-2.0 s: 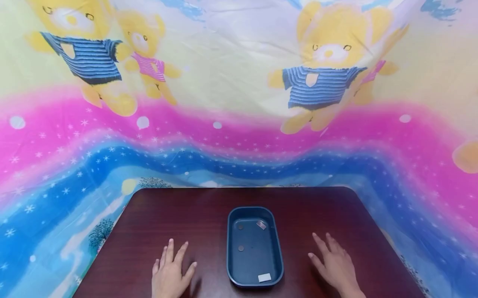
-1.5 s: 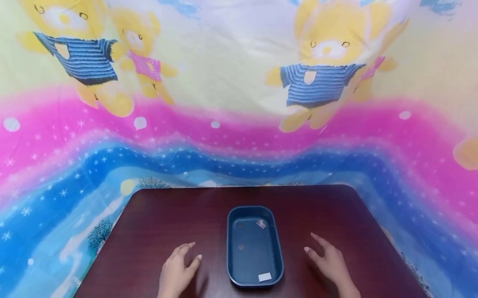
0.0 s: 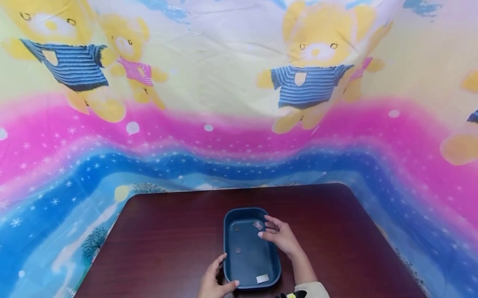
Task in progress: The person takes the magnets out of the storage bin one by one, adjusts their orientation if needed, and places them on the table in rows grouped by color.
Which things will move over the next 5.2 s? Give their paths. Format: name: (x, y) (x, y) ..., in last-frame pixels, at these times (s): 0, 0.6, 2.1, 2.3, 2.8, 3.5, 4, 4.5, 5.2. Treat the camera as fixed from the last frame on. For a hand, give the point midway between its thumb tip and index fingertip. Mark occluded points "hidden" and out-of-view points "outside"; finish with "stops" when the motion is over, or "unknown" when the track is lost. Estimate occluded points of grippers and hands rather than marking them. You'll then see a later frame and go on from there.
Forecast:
silver rectangular magnet: (258, 224) (258, 224) hidden hidden (248, 230) (247, 238) (247, 240) (246, 241) (246, 237)
right hand: (265, 225) (256, 223) (254, 232) (253, 231) (252, 235) (253, 243) (254, 243) (251, 243) (248, 239)

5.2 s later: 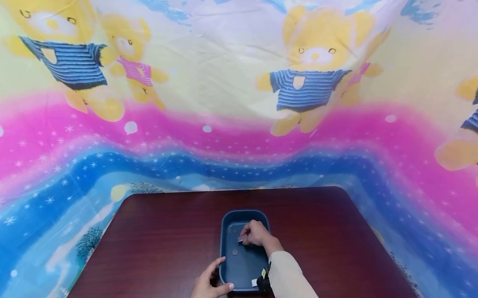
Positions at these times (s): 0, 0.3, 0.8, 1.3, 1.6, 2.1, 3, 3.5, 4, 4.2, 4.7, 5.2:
silver rectangular magnet: (243, 238) (243, 238) (251, 235) (270, 232) (278, 230) (285, 231) (283, 235) stops
right hand: (244, 241) (245, 241) (252, 238) (272, 235) (280, 233) (287, 234) (286, 236) (287, 235) (285, 235) (282, 237) (273, 241) (256, 252)

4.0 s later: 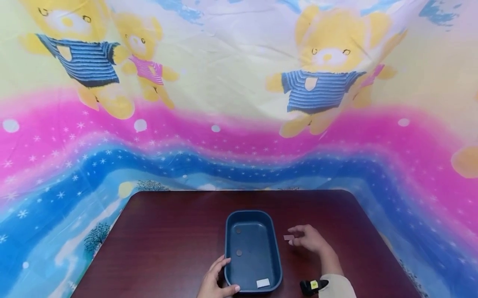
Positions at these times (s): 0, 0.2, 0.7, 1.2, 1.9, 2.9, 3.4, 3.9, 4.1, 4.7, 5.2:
silver rectangular magnet: (263, 283) (263, 283) (263, 283) (263, 283) (263, 283) (259, 277) (256, 269) (254, 254) (253, 248) (252, 244) (250, 244)
right hand: (292, 238) (289, 240) (279, 244) (263, 255) (256, 275) (261, 273) (261, 271) (259, 254) (257, 247) stops

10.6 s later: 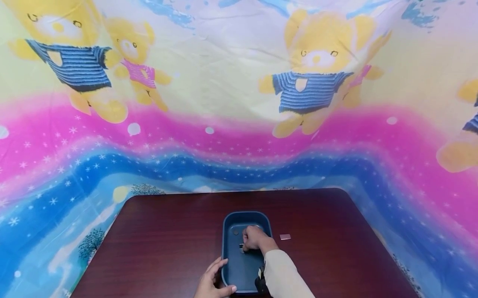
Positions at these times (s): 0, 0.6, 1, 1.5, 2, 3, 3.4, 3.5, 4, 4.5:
silver rectangular magnet: (241, 245) (242, 239) (241, 242) (241, 239) (242, 244) (247, 243) (250, 240) (250, 239) (250, 242) (258, 242)

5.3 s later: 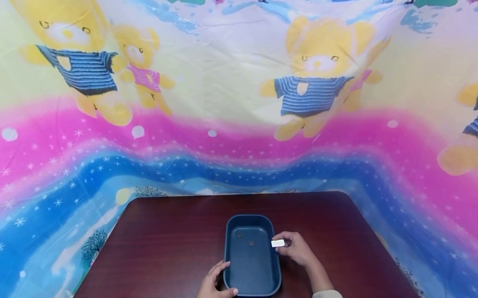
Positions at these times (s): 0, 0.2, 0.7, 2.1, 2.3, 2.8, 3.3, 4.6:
silver rectangular magnet: (278, 243) (282, 243) (296, 243) (308, 238) stops
right hand: (277, 247) (281, 247) (296, 245) (313, 241) (313, 240) (310, 239) (289, 234) (244, 227)

